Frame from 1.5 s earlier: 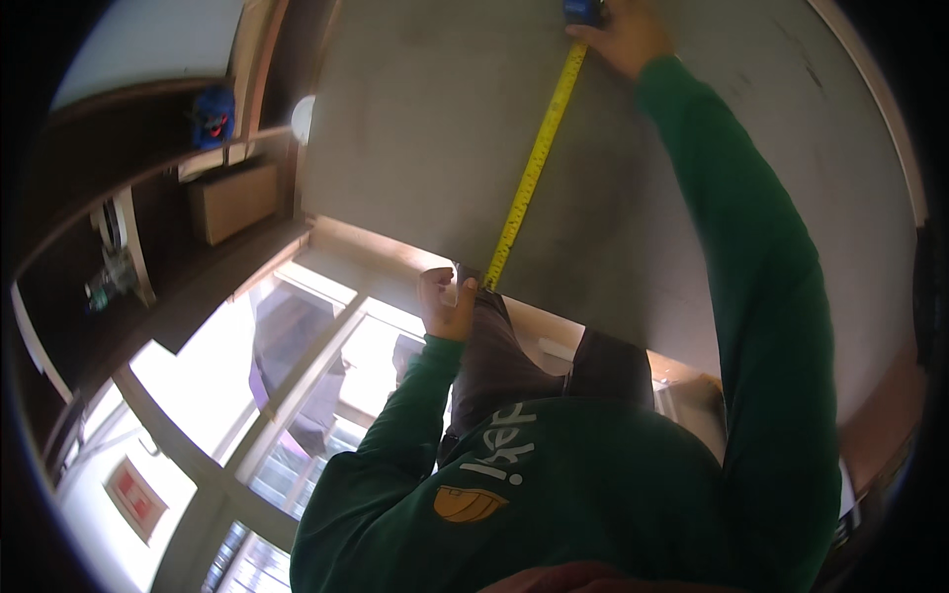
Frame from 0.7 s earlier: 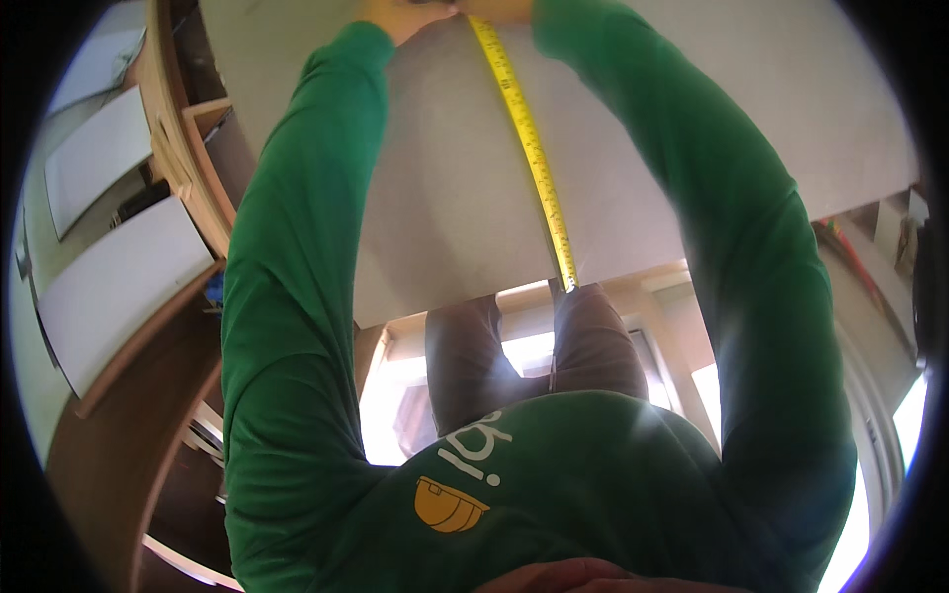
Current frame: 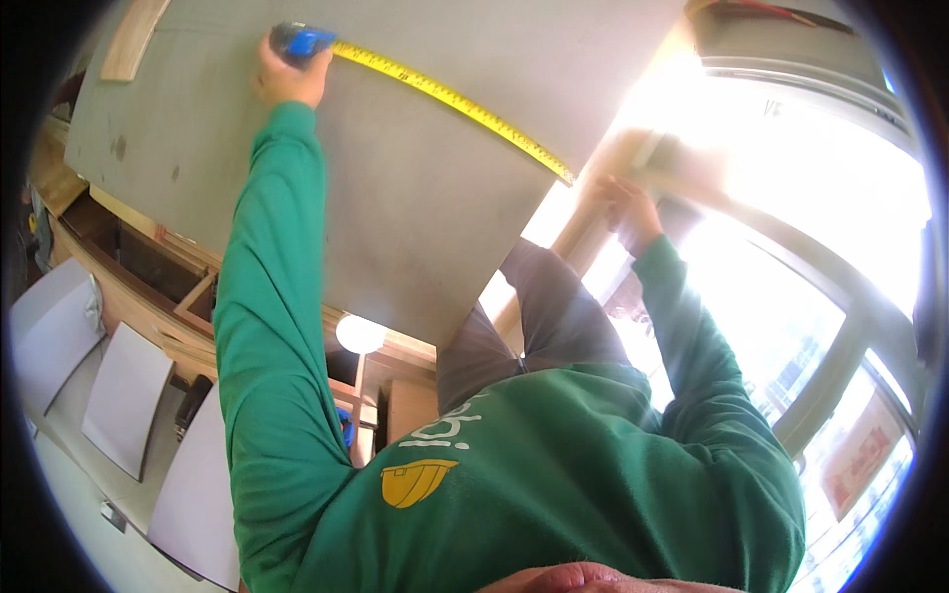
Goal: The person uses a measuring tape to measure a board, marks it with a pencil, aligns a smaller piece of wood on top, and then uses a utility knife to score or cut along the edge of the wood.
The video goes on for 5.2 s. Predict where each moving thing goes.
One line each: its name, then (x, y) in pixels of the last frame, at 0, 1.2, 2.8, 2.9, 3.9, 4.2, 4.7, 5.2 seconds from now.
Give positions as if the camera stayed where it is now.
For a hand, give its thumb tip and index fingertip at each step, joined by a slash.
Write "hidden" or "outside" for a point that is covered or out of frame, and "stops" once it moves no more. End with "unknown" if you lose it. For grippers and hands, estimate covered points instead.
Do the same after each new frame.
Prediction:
yellow pencil: (601, 202) (610, 215) (533, 117) (532, 117) (523, 116) (522, 115) (520, 113) (510, 110)
right hand: (613, 178)/(603, 183) (663, 214)/(631, 200) (497, 106)/(503, 110) (496, 105)/(503, 110) (492, 106)/(496, 109) (492, 105)/(495, 109) (487, 100)/(490, 99) (479, 100)/(485, 103)

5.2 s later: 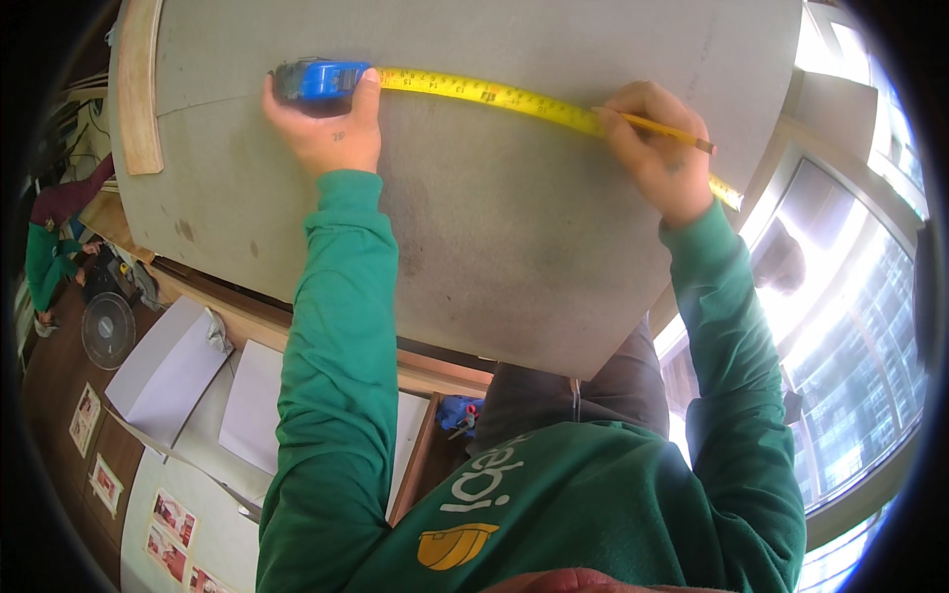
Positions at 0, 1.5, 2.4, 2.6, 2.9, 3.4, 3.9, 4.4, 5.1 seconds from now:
blue tape measure with yellow blade: (320, 82) (321, 84) (326, 86) (324, 83) (322, 86) (322, 84) (324, 83) (339, 80) (434, 266)
yellow pencil: (658, 129) (660, 136) (756, 211) (692, 176) (649, 142) (651, 142) (670, 141) (651, 155) (552, 226)
left hand: (379, 71)/(273, 82) (379, 71)/(277, 81) (368, 77)/(273, 83) (371, 75)/(275, 83) (371, 75)/(275, 83) (370, 77)/(277, 81) (372, 77)/(280, 80) (381, 78)/(277, 82) (481, 303)/(389, 256)
right hand: (611, 115)/(619, 118) (614, 113)/(621, 118) (743, 155)/(741, 140) (674, 154)/(680, 141) (621, 123)/(631, 122) (614, 118)/(624, 124) (627, 116)/(633, 116) (665, 163)/(660, 142) (533, 326)/(513, 300)

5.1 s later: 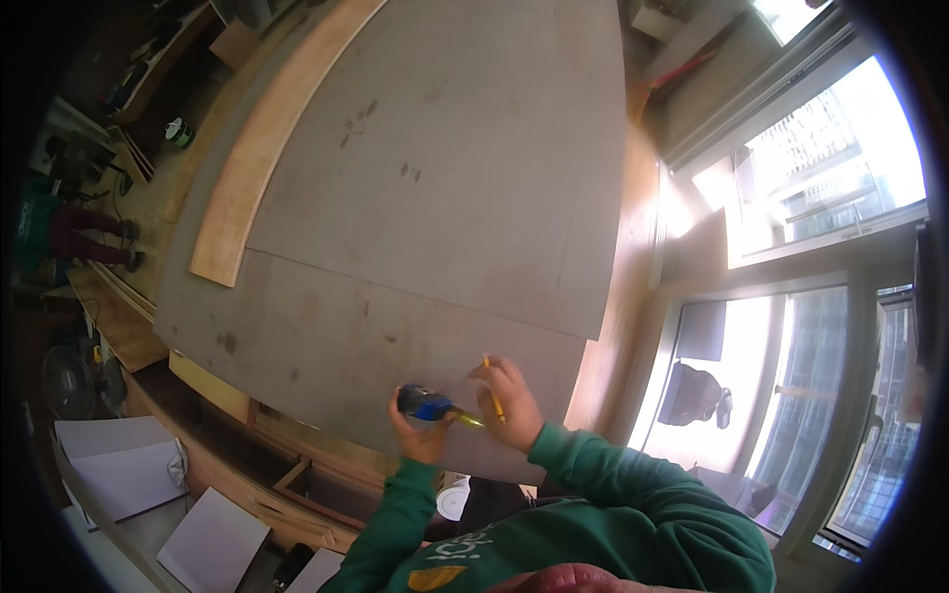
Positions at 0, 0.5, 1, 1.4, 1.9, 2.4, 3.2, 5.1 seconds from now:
blue tape measure with yellow blade: (424, 403) (424, 408) (426, 415) (305, 348) (299, 358) stops
yellow pencil: (494, 391) (513, 406) (519, 415) (409, 368) (373, 363) (373, 363) (373, 363) (484, 332)
left hand: (455, 416)/(400, 390) (453, 416)/(403, 390) (449, 421)/(401, 394) (321, 361)/(286, 337) (351, 395)/(332, 392) (459, 458)/(454, 474) (584, 539)/(574, 527) (535, 363)/(519, 364)
right hand: (487, 393)/(477, 374) (483, 409)/(479, 414) (499, 437)/(492, 417) (429, 407)/(415, 389) (533, 426)/(525, 411) (660, 443)/(658, 446) (671, 411)/(668, 407) (697, 368)/(695, 370)

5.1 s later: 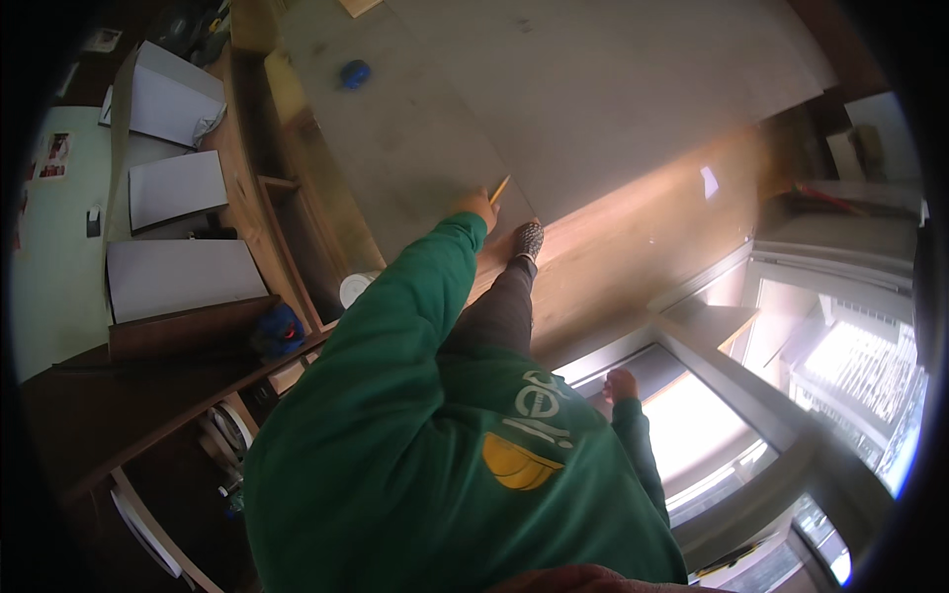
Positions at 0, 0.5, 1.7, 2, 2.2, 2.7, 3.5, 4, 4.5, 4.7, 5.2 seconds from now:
yellow pencil: (498, 191) (484, 169) hidden hidden hidden hidden hidden hidden hidden hidden hidden
left hand: (497, 205)/(487, 198) (474, 157)/(472, 158) (525, 193)/(517, 189) (562, 196)/(555, 195) (570, 173)/(561, 171) (620, 83)/(606, 91) (663, 162)/(652, 166) (710, 141)/(696, 142) (701, 58)/(688, 56) (698, 30)/(683, 23) (689, 7)/outside
right hand: (611, 375)/(607, 375) (642, 303)/(642, 304) unknown

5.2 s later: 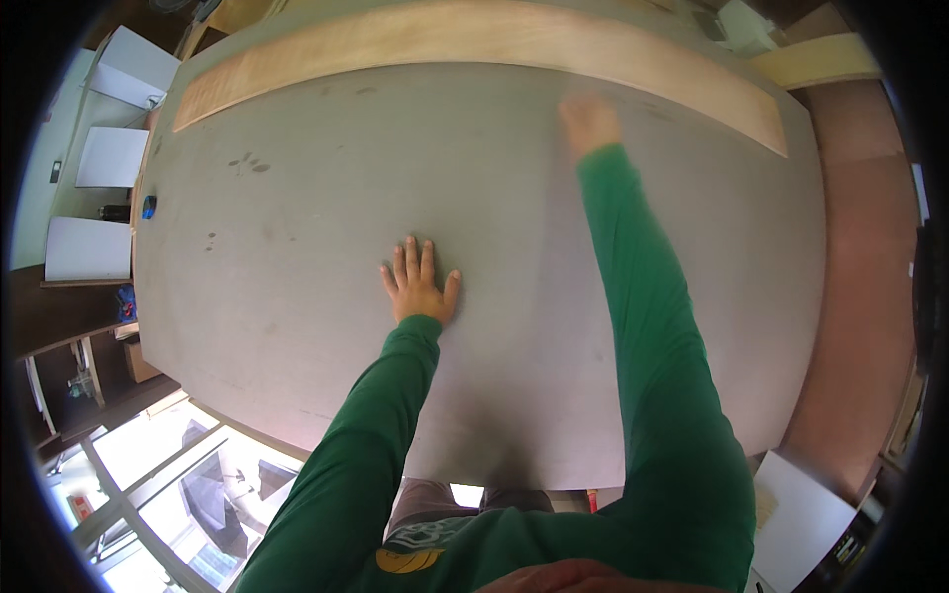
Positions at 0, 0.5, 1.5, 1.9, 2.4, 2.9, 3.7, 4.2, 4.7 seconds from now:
long plywood strip: (482, 33) (443, 29) (454, 49) (425, 148) (384, 321) (321, 448) (487, 468) (394, 448) (336, 468)
left hand: (445, 278)/(417, 246) (443, 281)/(413, 251) (444, 276)/(414, 247) (443, 275)/(411, 246) (299, 205)/(335, 191) (355, 433)/(368, 412) (335, 481)/(339, 458) (358, 465)/(366, 446) (361, 463)/(381, 453)
right hand: (566, 98)/(562, 96) (522, 76)/(535, 68) (545, 60)/(535, 55) (538, 161)/(528, 145) (549, 328)/(534, 299) (569, 489)/(561, 457) (504, 500)/(495, 485) (519, 485)/(509, 470) (496, 455)/(504, 433)

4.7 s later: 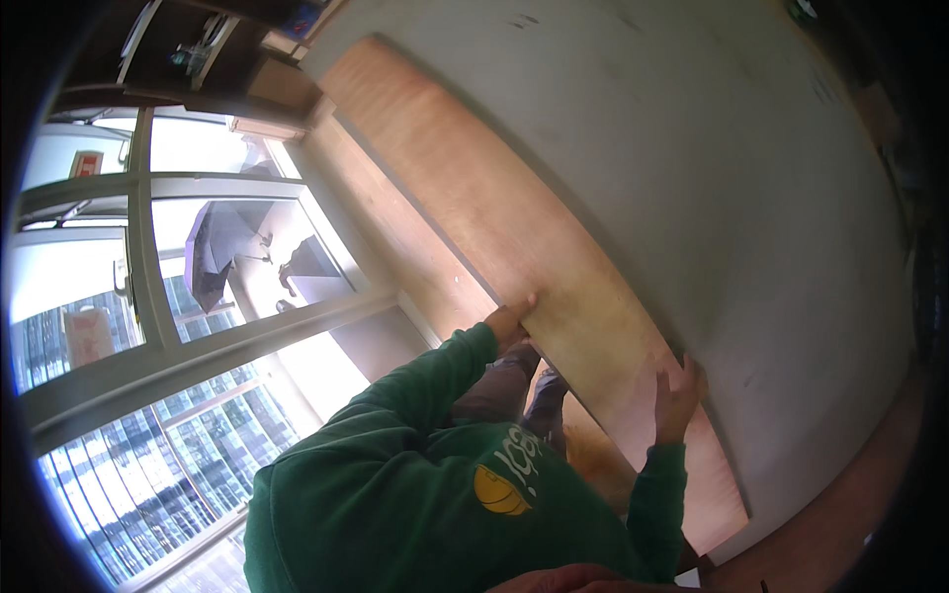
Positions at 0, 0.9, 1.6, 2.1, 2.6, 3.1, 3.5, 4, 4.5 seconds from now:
long plywood strip: (556, 274) (501, 215) (481, 204) (483, 211) (483, 216) (485, 217) stops
left hand: (532, 293)/(546, 299) (459, 241)/(428, 233) (458, 235)/(433, 230) (453, 243)/(430, 236) (448, 255)/(427, 248) (455, 256)/(434, 246) stops
right hand: (663, 374)/(684, 360) (568, 207)/(576, 187) (538, 206)/(538, 183) (537, 210)/(534, 188) stops

